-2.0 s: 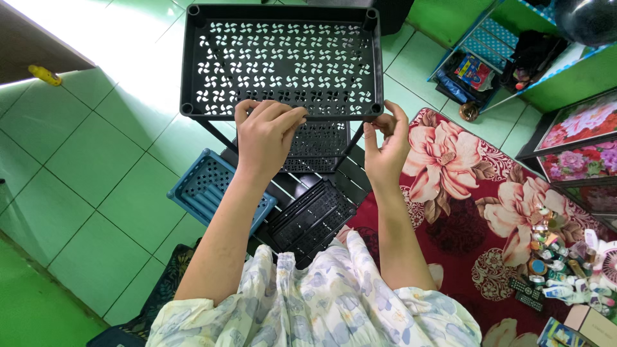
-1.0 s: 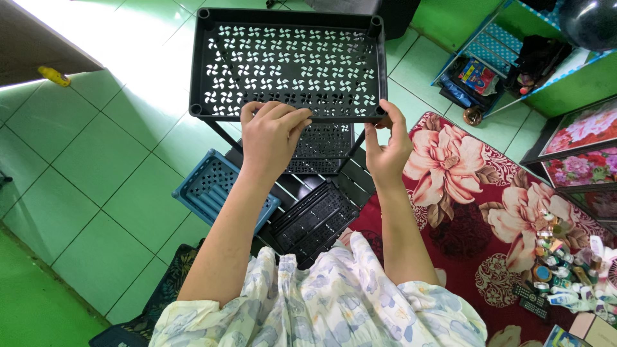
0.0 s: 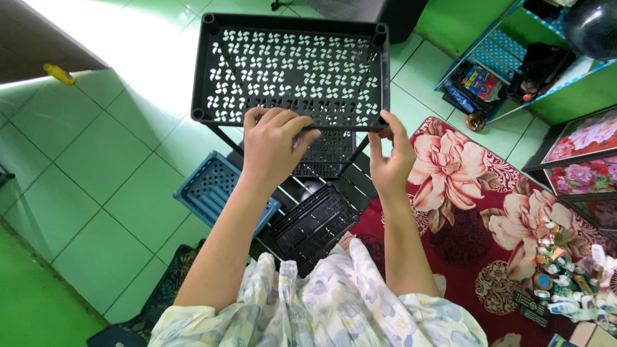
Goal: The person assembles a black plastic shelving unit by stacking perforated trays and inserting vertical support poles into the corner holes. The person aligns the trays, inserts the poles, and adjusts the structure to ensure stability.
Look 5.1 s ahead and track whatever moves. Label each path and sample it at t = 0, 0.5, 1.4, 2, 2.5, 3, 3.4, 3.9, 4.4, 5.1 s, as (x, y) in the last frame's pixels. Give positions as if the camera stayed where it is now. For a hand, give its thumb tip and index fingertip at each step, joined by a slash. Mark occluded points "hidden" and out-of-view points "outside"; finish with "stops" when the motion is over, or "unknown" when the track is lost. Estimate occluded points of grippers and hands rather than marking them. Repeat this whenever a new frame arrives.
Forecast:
black perforated plastic shelf tray: (291, 72) (284, 68) (281, 75) (282, 76) (284, 76) (284, 75) (283, 76) (284, 79) (285, 83) (274, 86)
left hand: (319, 131)/(308, 123) (351, 42)/(353, 21) (366, 40)/(376, 26) (364, 39)/(377, 26) (366, 37)/(378, 25) (366, 39)/(375, 27) (364, 42)/(371, 32) (368, 37)/(381, 22) (365, 43)/(374, 32) (211, 53)/(215, 36)
right hand: (371, 132)/(384, 115) (379, 69)/(386, 54) (369, 59)/(375, 42) (366, 59)/(372, 44) (369, 56)/(372, 43) (369, 53)/(371, 42) (368, 54)/(370, 39) (386, 35)/(367, 47) (376, 38)/(367, 52) (229, 45)/(225, 15)

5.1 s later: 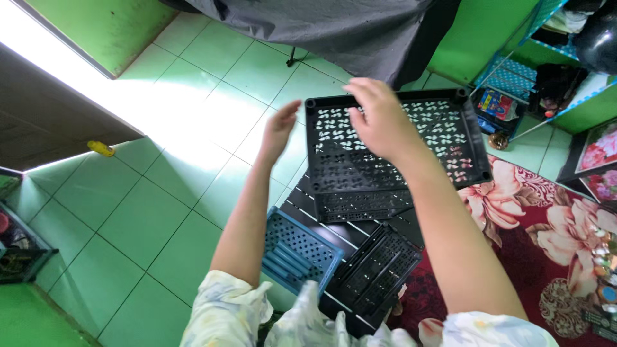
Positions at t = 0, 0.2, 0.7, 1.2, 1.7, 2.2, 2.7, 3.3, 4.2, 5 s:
black perforated plastic shelf tray: (395, 141) (391, 143) (386, 138) (385, 139) (383, 136) (382, 132) (375, 131) (371, 130) (376, 134) (372, 130)
left hand: (297, 115)/(300, 100) (310, 131)/(309, 110) (311, 122)/(313, 107) (311, 120)/(312, 109) (308, 117)/(308, 107) (307, 115)/(307, 104) (297, 115)/(293, 98) (332, 129)/(299, 102) (326, 144)/(307, 116) (323, 172)/(303, 154)
right hand: (351, 111)/(347, 88) (311, 113)/(303, 91) (310, 117)/(290, 96) (313, 120)/(291, 97) (294, 103)/(289, 90) (295, 101)/(294, 94) (325, 110)/(324, 83) (428, 126)/(444, 97) (420, 139)/(443, 100) (450, 78)/(433, 84)

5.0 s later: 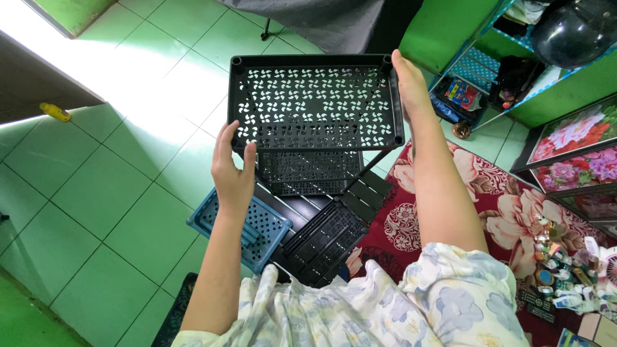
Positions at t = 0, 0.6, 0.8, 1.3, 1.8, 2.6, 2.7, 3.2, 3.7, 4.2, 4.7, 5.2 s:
black perforated plastic shelf tray: (314, 103) (318, 105) (318, 104) (313, 99) (314, 99) (318, 100) (317, 99) (314, 99) (310, 95) (340, 100) stops
left hand: (254, 141)/(235, 122) (245, 153)/(234, 139) (243, 152)/(235, 139) (248, 159)/(225, 135) (247, 149)/(226, 127) (249, 151)/(232, 131) (249, 151)/(232, 131) (249, 152)/(229, 131) (209, 126)/(207, 109) (260, 83)/(261, 69) stops
right hand: (397, 54)/(382, 60) (393, 62)/(383, 69) (392, 60)/(383, 67) (424, 124)/(408, 115) (404, 133)/(384, 135) (410, 134)/(401, 128) (411, 133)/(400, 127) (405, 131)/(405, 114) (393, 110)/(405, 94) (244, 66)/(242, 51) (250, 72)/(241, 58) (256, 70)/(241, 59)

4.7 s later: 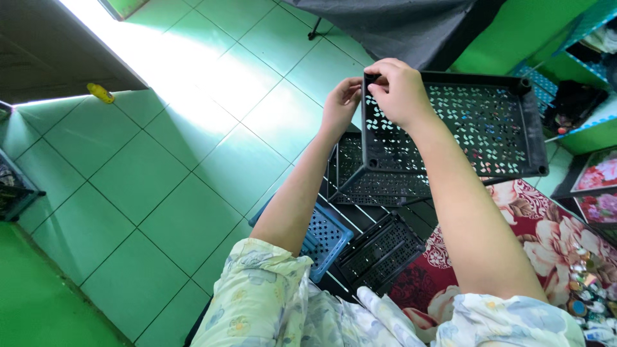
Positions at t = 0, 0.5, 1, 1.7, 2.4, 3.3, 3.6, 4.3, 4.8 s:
black perforated plastic shelf tray: (451, 124) (451, 124) (451, 125) (450, 126) (452, 124) (456, 116) (456, 116) (461, 113) (460, 125)
left hand: (363, 91)/(366, 81) (361, 93)/(364, 82) (361, 91)/(364, 80) (361, 92)/(365, 80) (362, 92)/(366, 81) (372, 116)/(364, 89) (480, 160)/(464, 137) (478, 158)/(456, 148) (530, 119)/(523, 97)
right hand: (373, 85)/(367, 69) (380, 84)/(367, 70) (379, 84)/(367, 70) (385, 80)/(368, 70) (388, 85)/(366, 71) (481, 121)/(482, 101) (569, 182)/(574, 164) (592, 198)/(607, 184) (524, 122)/(529, 107)

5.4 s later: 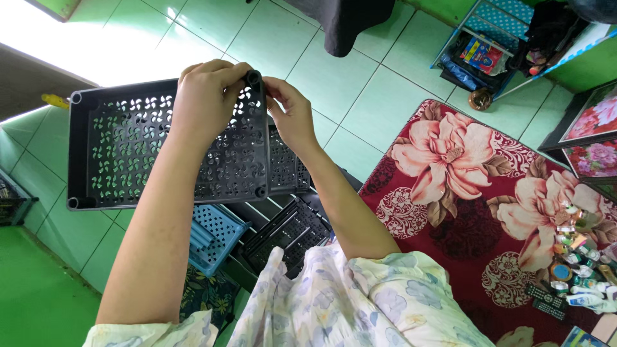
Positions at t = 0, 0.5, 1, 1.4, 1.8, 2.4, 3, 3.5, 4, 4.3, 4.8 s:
black perforated plastic shelf tray: (169, 143) (166, 145) (181, 142) (185, 139) (183, 140) (192, 135) (187, 138) (181, 137) (185, 135) (179, 138) (178, 136)
left hand: (241, 80)/(248, 68) (227, 89)/(244, 68) (236, 152)/(200, 116) stops
right hand: (261, 98)/(259, 79) (263, 96)/(256, 76) (254, 74)/(248, 82) (250, 73)/(241, 75) (251, 73)/(243, 76) (263, 66)/(253, 74) (261, 66)/(259, 64) (274, 169)/(272, 150) (283, 177)/(266, 179) (284, 174)/(272, 181) (282, 171)/(276, 179)

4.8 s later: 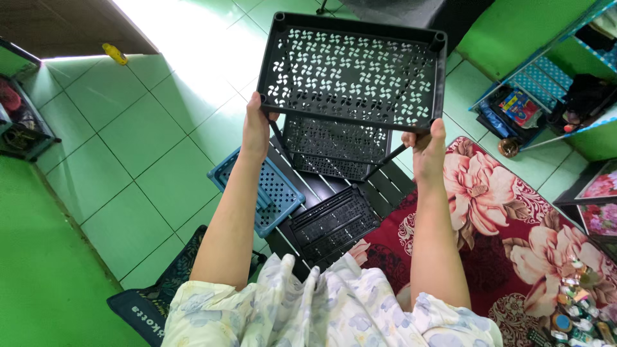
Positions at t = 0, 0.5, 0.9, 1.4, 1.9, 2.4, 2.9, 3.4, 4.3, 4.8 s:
black perforated plastic shelf tray: (352, 73) (351, 74) (349, 75) (342, 78) (349, 78) (346, 85) stops
left hand: (256, 95)/(270, 108) (256, 94)/(268, 109) (255, 95)/(267, 110) (242, 99)/(253, 95) (270, 15)/(283, 25) (275, 23)/(282, 29) (274, 23)/(281, 40) (275, 27)/(279, 41) (276, 25)/(280, 40) (287, 32)/(270, 19)
right hand: (441, 121)/(417, 133) (444, 121)/(421, 140) (444, 122)/(422, 143) (452, 119)/(433, 117) (457, 42)/(442, 47) (442, 49)/(427, 58) (441, 48)/(428, 56) (440, 47)/(429, 59) (442, 48)/(432, 64) (448, 45)/(445, 55)

